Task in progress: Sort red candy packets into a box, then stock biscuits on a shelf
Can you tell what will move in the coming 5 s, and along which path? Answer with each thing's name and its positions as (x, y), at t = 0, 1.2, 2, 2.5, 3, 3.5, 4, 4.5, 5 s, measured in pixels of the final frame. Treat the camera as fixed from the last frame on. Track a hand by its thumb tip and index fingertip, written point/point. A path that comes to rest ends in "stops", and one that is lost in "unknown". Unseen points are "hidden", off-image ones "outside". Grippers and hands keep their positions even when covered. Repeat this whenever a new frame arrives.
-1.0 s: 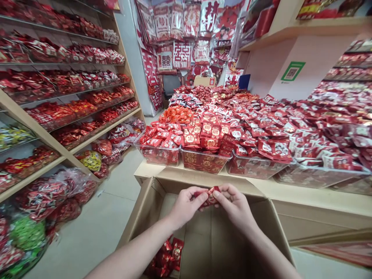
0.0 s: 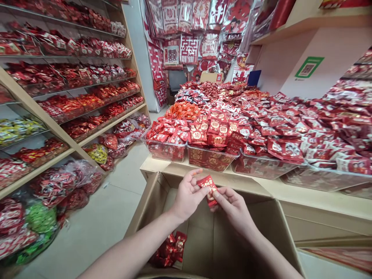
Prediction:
red candy packet with gold emblem: (209, 190) (213, 186) (238, 175) (231, 173) (233, 173) (243, 168) (263, 128) (242, 128) (240, 125)
left hand: (211, 187)/(202, 169) (211, 179)/(206, 172) (217, 158)/(221, 156) (228, 174)/(226, 165) (217, 150)/(222, 146) (229, 140)/(234, 132) (233, 141)/(234, 139) (232, 140)/(235, 140) (227, 128)/(238, 122)
right hand: (216, 193)/(214, 195) (221, 191)/(217, 194) (246, 174)/(242, 173) (238, 175)/(233, 175) (243, 175)/(239, 175) (254, 170)/(252, 169) (270, 129)/(268, 129) (246, 128)/(240, 127) (244, 131)/(238, 125)

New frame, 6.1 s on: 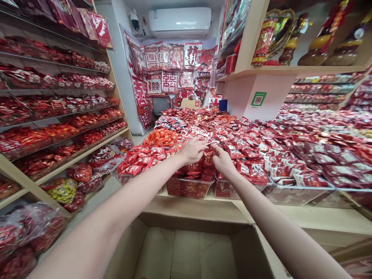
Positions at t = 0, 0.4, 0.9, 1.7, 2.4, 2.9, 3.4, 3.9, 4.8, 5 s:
red candy packet with gold emblem: (208, 153) (205, 157) (191, 155) stops
left hand: (203, 151)/(208, 150) (203, 154)/(207, 154) (201, 157)/(208, 152) (200, 142)/(202, 144) (188, 141)/(190, 146) (174, 135)/(176, 139) (167, 138)/(169, 143) (169, 140)/(170, 144) (170, 140)/(172, 146) (168, 139)/(169, 143)
right hand: (214, 157)/(209, 145) (215, 161)/(209, 157) (217, 166)/(210, 152) (216, 164)/(210, 156) (212, 158)/(208, 153) (213, 146)/(208, 146) (191, 134)/(189, 134) (202, 143)/(200, 145) (197, 145)/(199, 147) (197, 145)/(197, 147)

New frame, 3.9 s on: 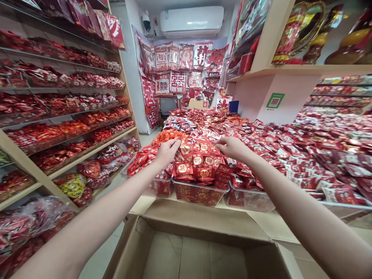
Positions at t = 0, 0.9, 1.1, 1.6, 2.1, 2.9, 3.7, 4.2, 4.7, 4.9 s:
left hand: (182, 141)/(182, 146) (183, 142)/(184, 147) (181, 140)/(181, 145) (177, 139)/(178, 143) (201, 136)/(201, 142) (229, 159)/(227, 165) (222, 162)/(226, 162) (219, 162)/(223, 160) (218, 161)/(221, 156) (219, 161)/(224, 160)
right hand: (217, 146)/(214, 148) (210, 148)/(212, 150) (210, 147)/(210, 149) (209, 137)/(209, 138) (227, 168)/(223, 170) (236, 169)/(229, 169) (236, 172)/(227, 172) (233, 171)/(226, 172) (233, 168)/(227, 166) (231, 164)/(226, 163)

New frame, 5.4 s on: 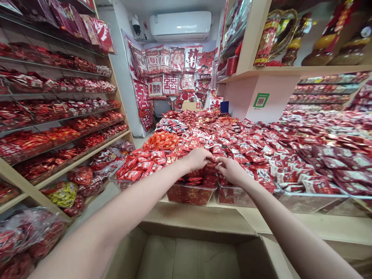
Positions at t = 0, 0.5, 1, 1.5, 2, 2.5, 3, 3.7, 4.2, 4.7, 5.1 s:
left hand: (209, 162)/(215, 163) (198, 158)/(203, 157) (173, 164)/(177, 159) (186, 165)/(187, 156) (188, 163)/(192, 158) (193, 163)/(197, 162) (183, 149)/(187, 145) (190, 148)/(194, 149) (187, 143)/(190, 137) (187, 141)/(188, 129) (190, 141)/(195, 137)
right hand: (218, 167)/(214, 166) (223, 170)/(218, 165) (214, 166)/(213, 164) (217, 166)/(217, 168) (200, 157)/(199, 158) (201, 152)/(202, 153) (208, 147)/(207, 149) (190, 145)/(187, 144) (199, 128)/(199, 132) (197, 129)/(197, 131) (192, 138)/(190, 137)

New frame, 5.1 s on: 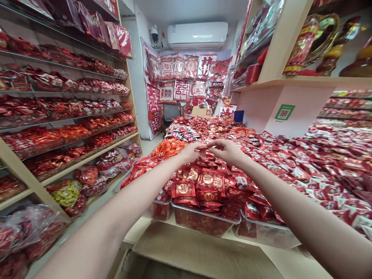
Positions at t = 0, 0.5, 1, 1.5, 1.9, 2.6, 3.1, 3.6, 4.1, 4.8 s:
bunch of red and gold candy packets: hidden (184, 163) (178, 174) (177, 176) (161, 176) (161, 228) (182, 247) (157, 229) (163, 231) (156, 220)
small red and gold candy packet: hidden hidden hidden hidden hidden hidden (205, 162) (197, 147) (172, 211) (184, 154)
left hand: (206, 153)/(212, 148) (184, 160)/(191, 153) (172, 173)/(184, 165) (177, 172)/(180, 163) (157, 173)/(155, 162) (167, 214)/(169, 216) (179, 229)/(186, 236) (152, 210)/(160, 216) (162, 222)/(168, 225) (153, 199)/(156, 209)
right hand: (210, 150)/(207, 148) (225, 162)/(223, 163) (228, 176)/(226, 177) (193, 195)/(192, 193) (184, 192)/(183, 192) (179, 196)/(176, 196) (207, 162)/(205, 162) (200, 146)/(201, 148) (176, 224)/(173, 221) (182, 144)/(181, 144)

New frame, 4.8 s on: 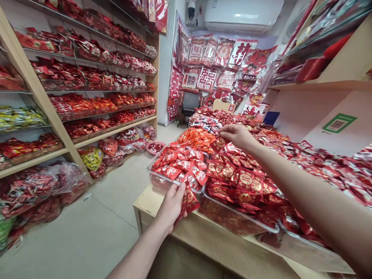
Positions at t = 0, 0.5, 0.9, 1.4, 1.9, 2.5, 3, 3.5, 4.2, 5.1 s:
small red and gold candy packet: (219, 144) (211, 145) (207, 155) (209, 159) hidden hidden hidden hidden hidden hidden
left hand: (187, 182)/(187, 191) (189, 184)/(188, 188) (188, 184)/(188, 189) (187, 184)/(188, 189) (188, 184)/(188, 188) (190, 184)/(187, 188) (189, 184)/(188, 187) (188, 185)/(188, 188) (188, 185)/(188, 189) (192, 189)/(188, 193)
right hand: (219, 133)/(218, 133) (208, 140)/(205, 141) (207, 152)/(202, 151) (207, 159)/(207, 155) (236, 148)/(237, 149) (247, 157)/(242, 157) (239, 134)/(239, 135) (206, 156)/(208, 155) (214, 157)/(211, 154) (228, 146)/(229, 148)

